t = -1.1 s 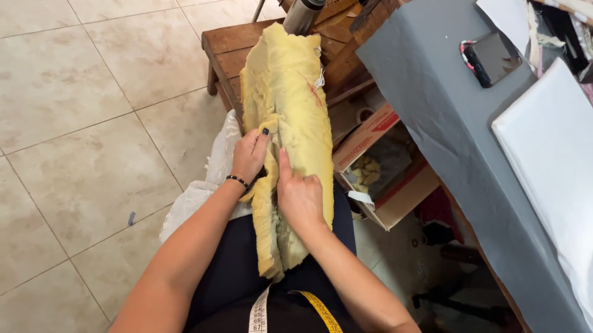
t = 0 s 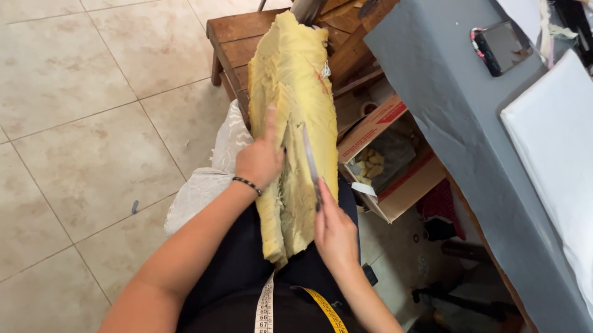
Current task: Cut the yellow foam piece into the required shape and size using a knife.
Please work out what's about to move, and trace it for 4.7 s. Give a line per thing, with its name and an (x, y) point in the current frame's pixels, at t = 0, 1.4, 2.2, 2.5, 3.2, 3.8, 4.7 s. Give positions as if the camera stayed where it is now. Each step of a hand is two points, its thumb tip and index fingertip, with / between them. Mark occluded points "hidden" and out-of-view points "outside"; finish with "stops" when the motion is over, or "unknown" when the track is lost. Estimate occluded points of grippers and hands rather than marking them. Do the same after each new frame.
knife with dark handle: (313, 174) (293, 236) (272, 168) (279, 200) (334, 245) (303, 121) (283, 149)
left hand: (278, 150)/(270, 111) (257, 151)/(255, 152) (257, 154)/(257, 146) (257, 152)/(258, 144) (281, 140)/(269, 115) (270, 104)/(275, 116) (274, 119)/(272, 135)
right hand: (322, 212)/(321, 182) (308, 268)/(297, 237) (281, 204)/(272, 172) (290, 233)/(281, 202) (356, 273)/(345, 248) (308, 147)/(306, 118) (291, 192)/(287, 156)

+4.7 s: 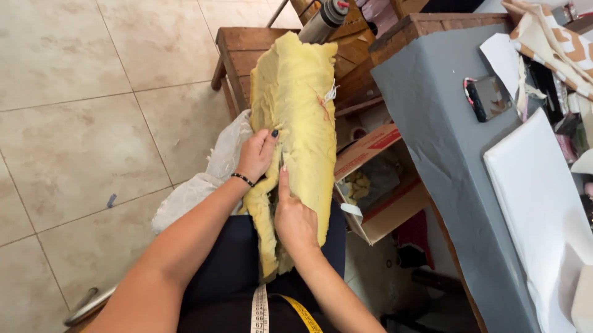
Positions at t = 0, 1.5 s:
knife with dark handle: (282, 165) (304, 169)
left hand: (274, 135)/(270, 149) (295, 134)/(277, 128)
right hand: (284, 208)/(285, 172) (308, 195)/(307, 164)

